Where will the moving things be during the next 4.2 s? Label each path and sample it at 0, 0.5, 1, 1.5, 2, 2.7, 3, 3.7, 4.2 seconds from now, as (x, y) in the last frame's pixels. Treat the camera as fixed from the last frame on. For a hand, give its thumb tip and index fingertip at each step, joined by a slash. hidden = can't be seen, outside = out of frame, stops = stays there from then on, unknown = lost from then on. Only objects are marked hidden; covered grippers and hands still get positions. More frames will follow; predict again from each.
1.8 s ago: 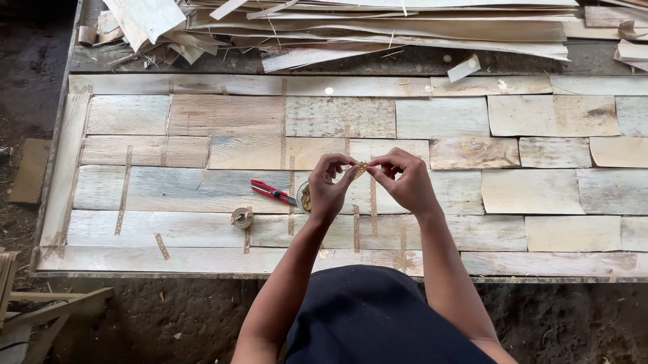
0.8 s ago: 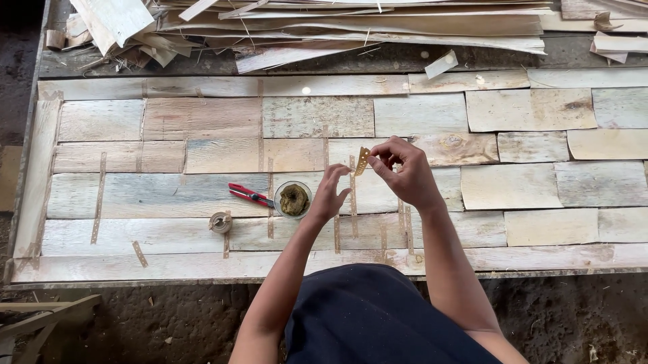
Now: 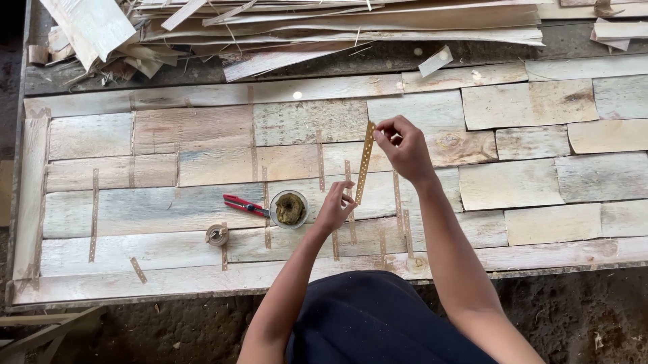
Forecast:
strip of perforated brown tape: (364, 164) (371, 140) (371, 127) (367, 123) stops
left hand: (354, 206)/(354, 185) (369, 187)/(360, 174) (372, 167)/(365, 167) (370, 160)/(363, 161) (368, 156)/(362, 157) (369, 155)/(360, 157) (369, 157)/(361, 159) stops
right hand: (373, 133)/(375, 133) (379, 94)/(379, 93) (375, 85)/(373, 85) (365, 86)/(364, 86) (363, 89)/(362, 88) (362, 86)/(362, 85) (363, 88)/(363, 86) (362, 87)/(365, 85) (363, 84)/(369, 85)

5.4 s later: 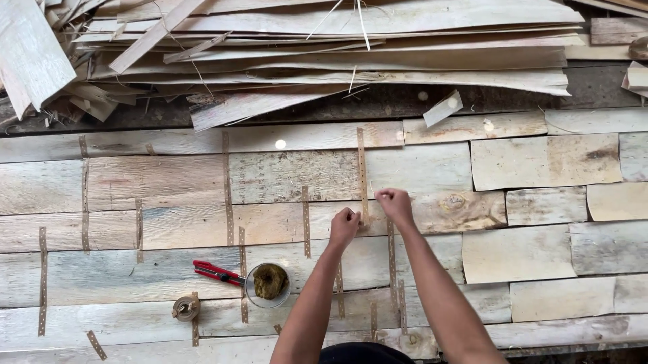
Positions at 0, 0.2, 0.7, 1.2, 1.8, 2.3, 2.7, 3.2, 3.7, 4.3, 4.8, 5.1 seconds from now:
left hand: (362, 215)/(358, 224) (361, 215)/(358, 223) (361, 217)/(359, 225) (360, 217)/(358, 224) (359, 214)/(357, 222) (345, 177)/(352, 161) (345, 165)/(359, 146) (343, 167)/(359, 148) stops
right hand: (374, 198)/(374, 198) (379, 218)/(383, 218) (380, 228)/(381, 225) (366, 227)/(368, 226) (371, 228)/(368, 226) (372, 225)/(369, 225) stops

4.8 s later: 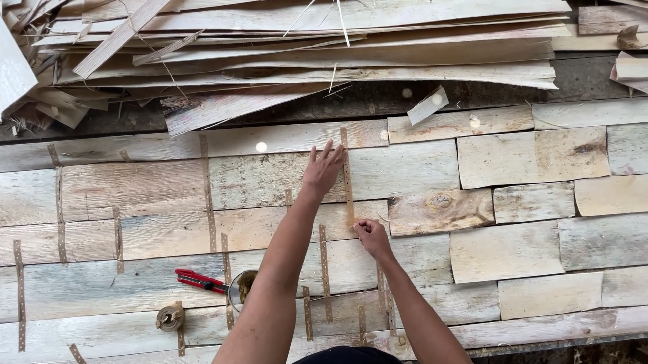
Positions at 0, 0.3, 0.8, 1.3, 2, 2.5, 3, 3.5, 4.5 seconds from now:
left hand: (328, 172)/(345, 156) (331, 172)/(347, 155) (333, 179)/(346, 165) (336, 183)/(349, 168) (333, 198)/(351, 189) (333, 210)/(350, 201) (333, 234)/(352, 223) (346, 246)/(355, 229) (348, 248)/(358, 232)
right hand: (355, 227)/(354, 228) (355, 227)/(354, 228) (355, 228)/(354, 228) (355, 227)/(354, 227) (355, 228)/(354, 228) (354, 227)/(353, 228) (356, 232)/(353, 231) (362, 232)/(357, 224) (338, 177)/(345, 159)

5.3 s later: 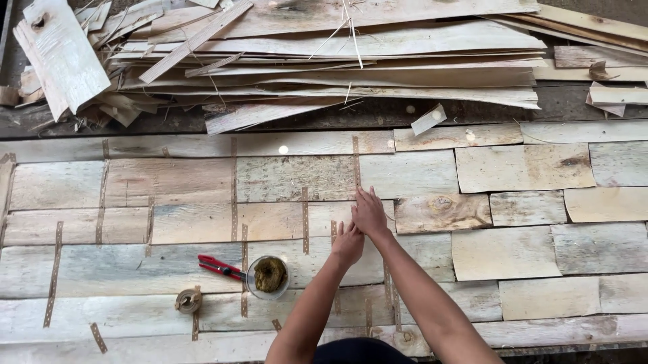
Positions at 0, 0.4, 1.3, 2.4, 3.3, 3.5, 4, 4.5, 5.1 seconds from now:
roll of brown tape: (188, 301) (188, 301) (188, 301) (188, 301) (184, 294) (199, 280) hidden hidden hidden
red utility knife: (223, 268) (223, 268) (223, 268) (223, 268) (223, 268) (224, 269) (239, 266) (270, 274) (296, 286)
glass cup with brown sponge: (268, 277) (268, 277) (268, 277) (268, 277) (269, 276) (269, 279) (297, 300) (314, 303) (346, 301)
left hand: (357, 244)/(366, 225) (352, 279)/(354, 278) outside (217, 341)/(216, 334) (195, 306)/(177, 287) (203, 291)/(203, 277) (223, 274)/(227, 264) (264, 291)/(259, 278) (294, 300)/(286, 290)
right hand: (351, 205)/(355, 193) (353, 260)/(355, 260) (394, 218)/(395, 214) (281, 282)/(279, 273) (281, 288)/(286, 276) (283, 289)/(287, 277) (314, 310)/(317, 298) (331, 308)/(334, 297) (362, 302)/(360, 290)

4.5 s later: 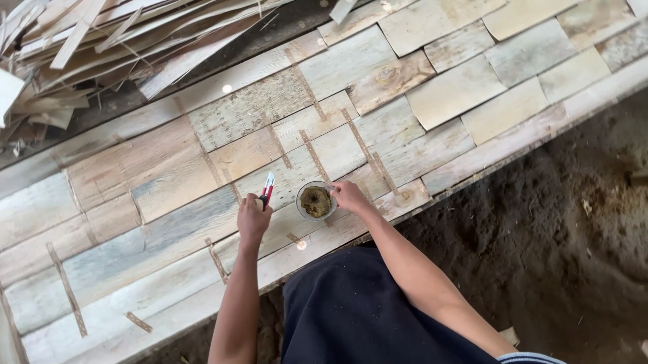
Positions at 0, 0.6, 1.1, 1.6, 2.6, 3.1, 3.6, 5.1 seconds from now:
roll of brown tape: hidden hidden (306, 190) (336, 188) (340, 182) (349, 180) stops
red utility knife: (266, 194) (294, 193) (303, 204) (307, 198) stops
glass cup with brown sponge: (316, 201) (341, 181) (342, 181) stops
left hand: (268, 209)/(258, 201) (298, 207)/(287, 202) (325, 195)/(302, 182) (355, 192)/(328, 172) (356, 183)/(333, 166) (359, 186)/(342, 168) (362, 190)/(344, 170) (362, 187)/(344, 174)
right hand: (331, 195)/(331, 188) (353, 173)/(349, 167) (347, 164)/(340, 154) (345, 189)/(332, 174) (345, 175)/(338, 160) (347, 166)/(342, 154) (348, 173)/(340, 157) (349, 172)/(346, 164)

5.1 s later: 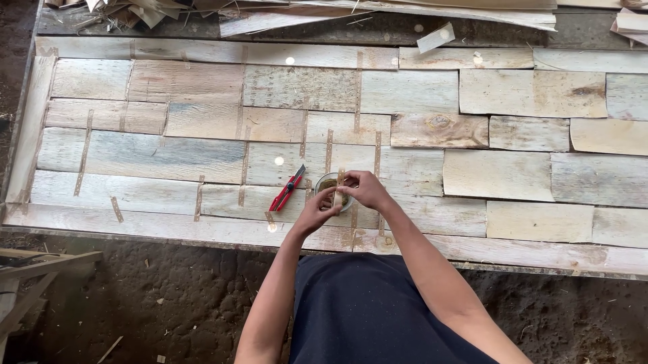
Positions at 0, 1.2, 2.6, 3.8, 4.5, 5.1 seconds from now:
left hand: (344, 209)/(338, 189) (340, 205)/(339, 186) (337, 197)/(337, 188) (339, 199)/(338, 191) (339, 198)/(336, 186) (336, 194)/(340, 180)
right hand: (337, 189)/(341, 181) (335, 191)/(336, 187) (334, 196)/(335, 194) stops

